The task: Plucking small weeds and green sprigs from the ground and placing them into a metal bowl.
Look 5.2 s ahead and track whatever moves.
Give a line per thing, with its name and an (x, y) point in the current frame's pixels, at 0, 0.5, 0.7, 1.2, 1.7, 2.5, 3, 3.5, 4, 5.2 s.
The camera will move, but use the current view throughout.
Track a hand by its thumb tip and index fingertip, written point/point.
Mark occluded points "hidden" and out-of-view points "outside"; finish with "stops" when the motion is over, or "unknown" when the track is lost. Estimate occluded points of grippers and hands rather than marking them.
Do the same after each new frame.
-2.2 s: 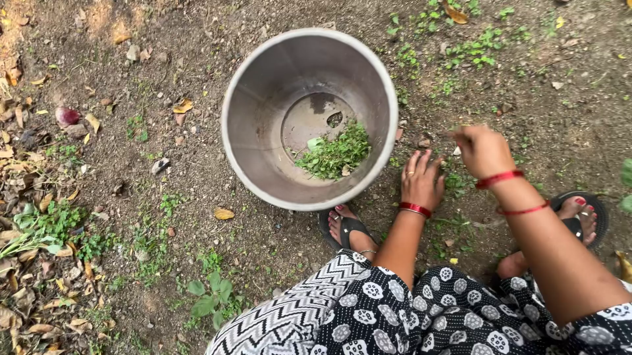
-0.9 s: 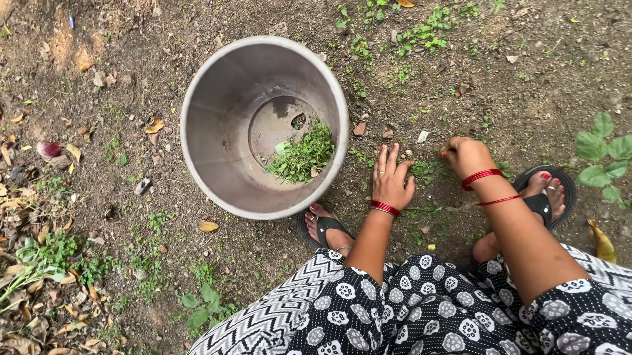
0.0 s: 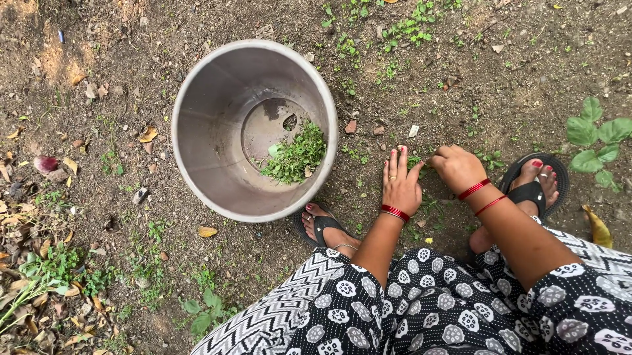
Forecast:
small bunch of green weeds: (417, 163) (417, 163) (416, 163) (413, 163) (413, 162) (416, 157) (417, 155) (419, 154) (420, 153) (446, 153)
left hand: (414, 183)/(420, 161) (405, 178)/(412, 157) (404, 175)/(406, 159) (410, 174)/(407, 169) (397, 172)/(404, 164) (398, 173)/(404, 166) (403, 176)/(411, 166) (401, 175)/(407, 162) (403, 172)/(403, 155) (428, 183)/(428, 168)
right hand: (438, 167)/(433, 161) (433, 165)/(432, 159) (425, 162)/(431, 160) (422, 175)/(419, 163) (424, 177)/(416, 171) (426, 153)/(424, 150) (418, 166)/(416, 161) (421, 164)/(422, 164) (418, 157)/(417, 153) (440, 156)/(440, 150)

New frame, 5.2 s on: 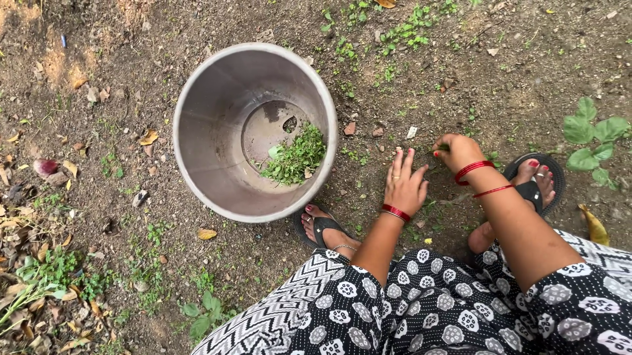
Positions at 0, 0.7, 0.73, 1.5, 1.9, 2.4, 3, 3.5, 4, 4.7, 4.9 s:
small bunch of green weeds: (440, 148) (440, 164) (440, 164) (431, 165) (428, 165) (428, 146) (407, 121) (410, 127) (311, 142) hidden hidden
left hand: (425, 181)/(425, 166) (431, 180)/(437, 167) (430, 181)/(436, 167) (419, 174)/(423, 169) (417, 176)/(423, 171) (401, 172)/(408, 160) (403, 162)/(408, 147) (402, 162)/(405, 145) (407, 151)/(395, 137) (396, 162)/(398, 145) (399, 164)/(400, 145)
right hand: (436, 155)/(436, 149) (443, 168)/(437, 159) (443, 168)/(437, 159) (435, 169)/(432, 162) (433, 169)/(431, 163) (425, 151)/(423, 146) (406, 126)/(405, 116) (406, 131)/(410, 126) (313, 146)/(304, 138) (420, 120)/(413, 116) (411, 137)/(408, 127)

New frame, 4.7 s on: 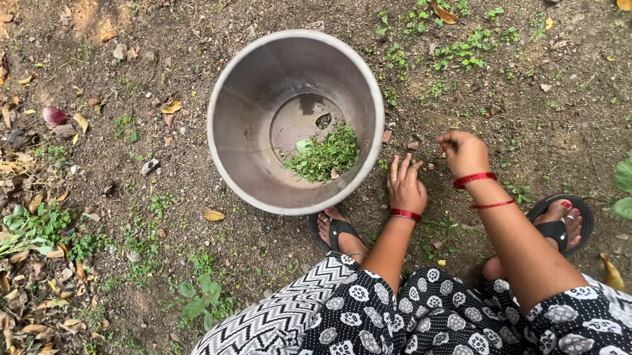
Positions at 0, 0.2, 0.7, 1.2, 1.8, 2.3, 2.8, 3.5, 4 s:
left hand: (415, 180)/(419, 164) (418, 183)/(422, 164) (419, 185)/(418, 159) (402, 187)/(399, 164) (411, 189)/(411, 174) (396, 183)/(389, 166) (397, 186)/(386, 164) (393, 187)/(385, 167) (391, 184)/(378, 160)
right hand: (446, 143)/(439, 138) (434, 158)/(432, 147) (425, 154)/(425, 152) (422, 151)/(421, 151) (420, 171)/(417, 166) (405, 163)/(403, 160) (395, 164)/(392, 160) (397, 167)/(392, 160) (390, 161)/(388, 157)

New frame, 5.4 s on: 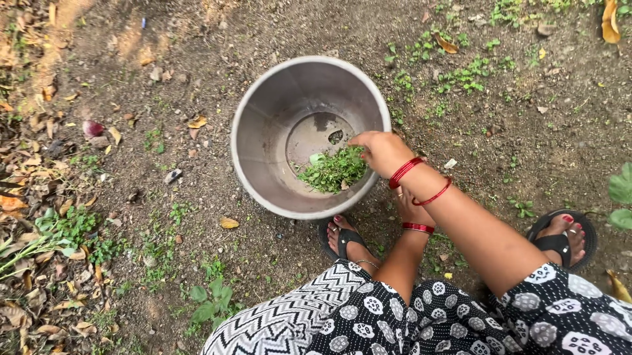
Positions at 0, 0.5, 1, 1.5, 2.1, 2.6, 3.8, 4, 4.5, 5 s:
left hand: (441, 190)/(422, 170) (435, 183)/(427, 158) (464, 173)/(469, 150) (517, 135)/(520, 100) (461, 96)/(461, 85) (492, 66)/(511, 41) (472, 121)/(478, 102) (471, 119)/(478, 105) (459, 120)/(467, 105) (447, 107)/(456, 93)
right hand: (364, 155)/(351, 142) (432, 159)/(442, 156) (472, 161)/(480, 156) (511, 161)/(517, 151) (515, 102)/(516, 95) (524, 114)/(521, 107) (554, 117)/(552, 117) (541, 109)/(549, 104) (564, 64)/(571, 57) (539, 56)/(545, 54)

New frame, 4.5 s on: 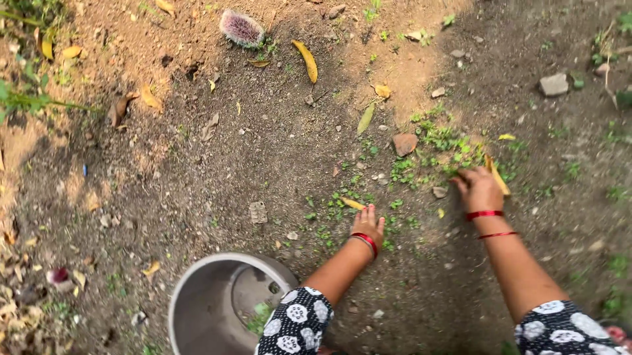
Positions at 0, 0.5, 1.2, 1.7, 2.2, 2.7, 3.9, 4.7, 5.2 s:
handful of leafy green weeds: (442, 138) (442, 138) (442, 138) (399, 132) (408, 130) (398, 132) (404, 131) (384, 143) (368, 141)
reddish-brown stone: (405, 144) (405, 144) (370, 142) (321, 159) stops
left hand: (375, 236)/(381, 216) (361, 225)/(368, 207) (414, 212)/(381, 174) (400, 212)/(382, 182) (401, 206)/(385, 184) (405, 214)/(389, 180) (406, 221)/(393, 184) (397, 218)/(387, 189) (387, 224)/(374, 191)
right hand: (454, 180)/(459, 172) (434, 164)/(440, 161) (404, 148)/(402, 141) (417, 141)/(421, 130) (423, 132)/(427, 135) (411, 134)/(411, 129) (419, 137)/(418, 125) (391, 142)/(392, 125) (377, 141)/(374, 136)

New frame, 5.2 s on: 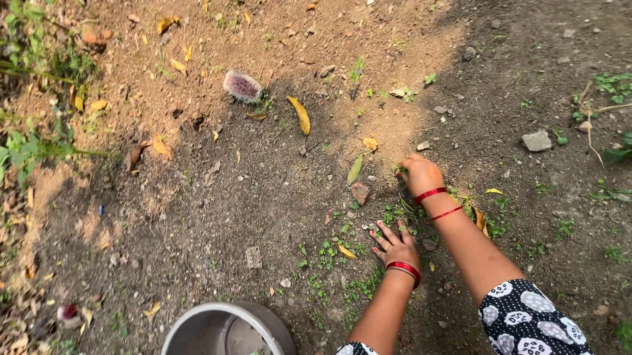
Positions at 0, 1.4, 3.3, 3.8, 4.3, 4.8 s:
handful of leafy green weeds: (401, 172) (455, 221) (486, 221) (476, 216) (439, 193) (436, 189)
left hand: (410, 255)/(398, 221) (433, 266)/(428, 232) unknown
right hand: (404, 172)/(401, 168) (458, 232)/(459, 218) (488, 251)/(491, 218) (475, 229)/(479, 210) (444, 194)/(432, 186) (433, 195)/(436, 191)

